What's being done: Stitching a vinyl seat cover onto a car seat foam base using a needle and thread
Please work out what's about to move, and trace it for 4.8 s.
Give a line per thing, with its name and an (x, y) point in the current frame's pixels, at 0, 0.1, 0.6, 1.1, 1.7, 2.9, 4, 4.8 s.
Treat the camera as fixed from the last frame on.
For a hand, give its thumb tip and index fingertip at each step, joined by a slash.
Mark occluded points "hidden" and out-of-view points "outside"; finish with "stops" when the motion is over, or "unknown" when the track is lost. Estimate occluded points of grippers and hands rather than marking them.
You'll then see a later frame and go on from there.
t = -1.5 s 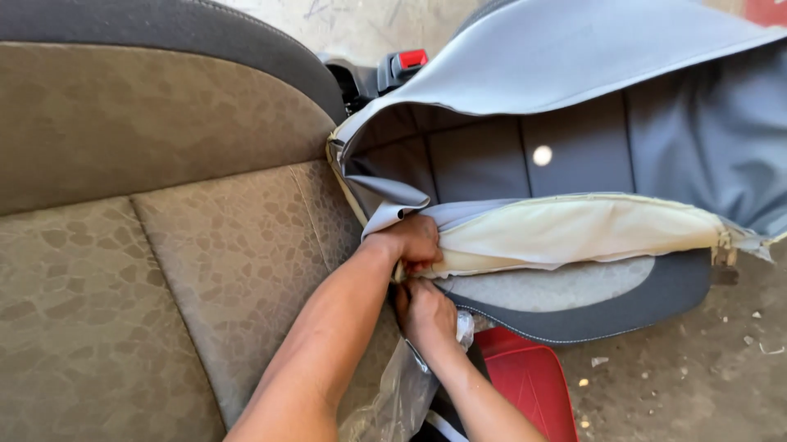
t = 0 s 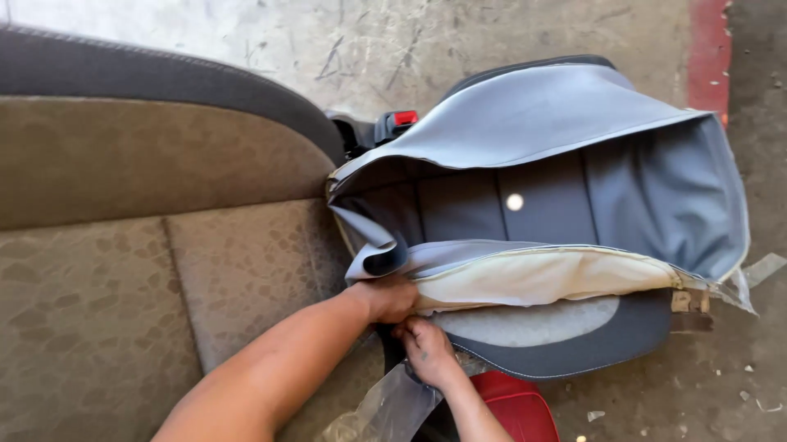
needle with white thread: hidden hidden hidden hidden hidden (426, 301) (544, 369) (429, 333)
gray vinyl seat cover: (541, 196) (540, 195) (541, 195) (543, 200) (541, 201) (515, 216) (487, 220) (486, 230)
left hand: (407, 308)/(400, 312) (399, 312)/(389, 314) (393, 333)/(388, 328) (396, 330)/(389, 324) (392, 336)/(390, 330) (430, 299)/(418, 300) (392, 321)/(396, 327) (427, 334)/(434, 332)
right hand: (401, 334)/(403, 340) (404, 333)/(398, 334) (400, 333)/(399, 339) (398, 330)/(398, 334) (394, 328)/(392, 330) (420, 304)/(420, 301) (549, 383)/(531, 388) (424, 338)/(420, 339)

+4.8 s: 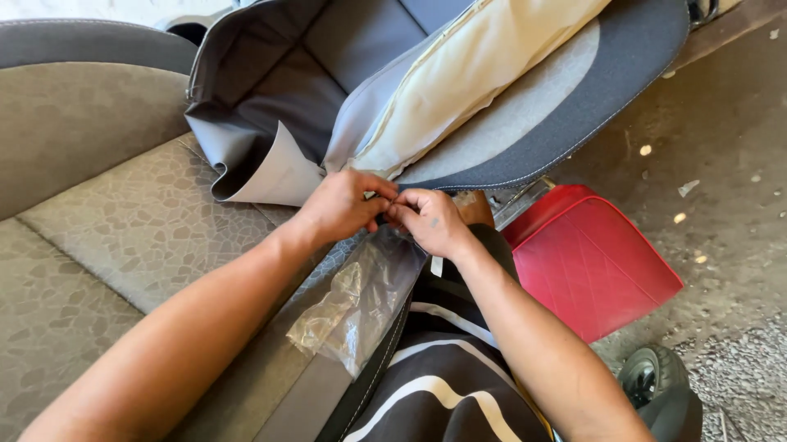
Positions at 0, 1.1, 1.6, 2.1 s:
needle with white thread: (392, 201) (645, 106) hidden hidden
black-handled scissors: (703, 10) (703, 10) (703, 10) outside
gray vinyl seat cover: (387, 55) outside stops
left hand: (387, 204)/(398, 198) (456, 201)/(447, 213) (456, 207)/(448, 227) (456, 222)/(458, 250)
right hand: (390, 209)/(387, 212) (678, 101)/(688, 135) (699, 53)/(687, 55) outside

